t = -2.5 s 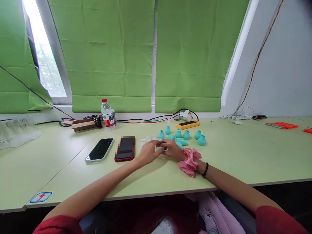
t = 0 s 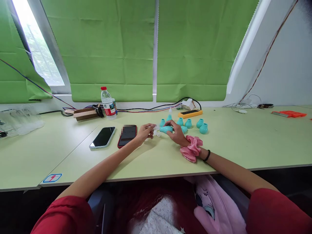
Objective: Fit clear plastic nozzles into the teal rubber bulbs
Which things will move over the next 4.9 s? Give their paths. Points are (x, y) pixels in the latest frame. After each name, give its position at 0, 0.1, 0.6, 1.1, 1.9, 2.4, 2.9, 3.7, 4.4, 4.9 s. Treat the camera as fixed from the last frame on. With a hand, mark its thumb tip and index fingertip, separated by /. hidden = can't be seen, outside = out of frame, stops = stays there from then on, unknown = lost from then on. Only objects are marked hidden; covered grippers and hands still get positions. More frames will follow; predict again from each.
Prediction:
clear plastic nozzle: (156, 129) (157, 129) (160, 130) (160, 131) (159, 131) (162, 133) (160, 131) (159, 132) (162, 126) (161, 128)
left hand: (156, 125)/(158, 126) (157, 126)/(158, 127) (159, 130)/(160, 130) (160, 130)/(160, 131) (161, 133)/(162, 131) (163, 135)/(165, 131) (162, 134)/(164, 130) (162, 133)/(162, 131) (161, 142)/(164, 137) (157, 137)/(159, 129)
right hand: (168, 131)/(165, 127) (168, 132)/(165, 127) (170, 130)/(167, 126) (164, 134)/(164, 132) (163, 136)/(163, 133) (167, 139)/(172, 136) (167, 137)/(167, 135) (164, 138)/(166, 137) (164, 129)/(166, 130) (164, 131)/(165, 131)

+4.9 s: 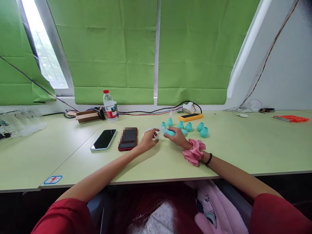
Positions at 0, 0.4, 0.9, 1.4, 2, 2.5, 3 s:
teal rubber bulb: (170, 133) (168, 136) (168, 137) (167, 137) (172, 140) stops
left hand: (158, 140)/(160, 132) (156, 132)/(155, 129) (157, 132)/(158, 132) stops
right hand: (165, 134)/(166, 134) (165, 137)/(165, 136) (165, 139)/(163, 135) (162, 139)/(162, 138) (164, 137)/(166, 140) stops

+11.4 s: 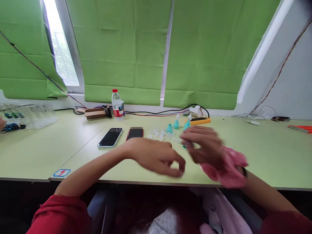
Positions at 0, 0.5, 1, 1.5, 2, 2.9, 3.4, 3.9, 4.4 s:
left hand: (170, 169)/(165, 165) (164, 143)/(166, 142) (164, 142)/(167, 143) (162, 142)/(165, 136) (160, 141)/(164, 140) (161, 141)/(165, 140) (161, 141)/(165, 140) (162, 142)/(166, 142) (166, 143)/(169, 143)
right hand: (174, 140)/(171, 139) (171, 139)/(169, 136) (172, 141)/(168, 136) (175, 141)/(173, 137) (169, 145)/(164, 139) (169, 144)/(166, 139) (171, 138)/(169, 132) (177, 134)/(173, 129) (174, 138)/(171, 134)

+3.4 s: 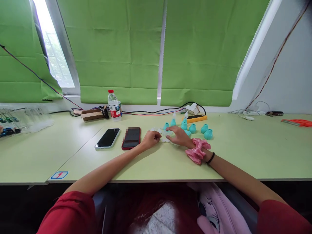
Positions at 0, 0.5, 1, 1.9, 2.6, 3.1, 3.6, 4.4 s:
clear plastic nozzle: hidden hidden (168, 136) (160, 139) (163, 136) stops
left hand: (158, 139)/(161, 138) (158, 140)/(163, 140) (162, 141)/(166, 141) (158, 139)/(159, 141) (162, 136)/(161, 133) stops
right hand: (167, 136)/(166, 130) (173, 132)/(170, 127) (170, 136)/(168, 132) (161, 142)/(158, 134) (163, 140)/(163, 135) stops

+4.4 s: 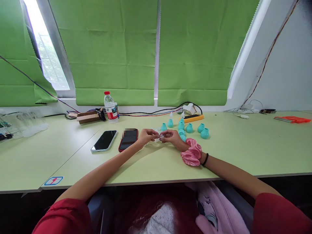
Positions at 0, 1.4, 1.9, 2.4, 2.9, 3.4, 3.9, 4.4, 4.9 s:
teal rubber bulb: (183, 138) (183, 138) (183, 138) (183, 138) (183, 138) (183, 138) (180, 138) (177, 139) (175, 140)
left hand: (161, 137)/(159, 136) (160, 134)/(160, 133) (161, 133)/(162, 132) (158, 130)/(161, 132) (159, 132)/(162, 132) (158, 132)/(161, 132) (161, 138)/(160, 135) (162, 136)/(162, 135) (163, 140)/(162, 137)
right hand: (161, 140)/(160, 135) (160, 140)/(159, 134) (160, 139)/(159, 134) (161, 138)/(160, 133) (162, 139)/(160, 136) (165, 139)/(163, 135) (174, 142)/(169, 136) (173, 143)/(169, 134) (175, 143)/(171, 137)

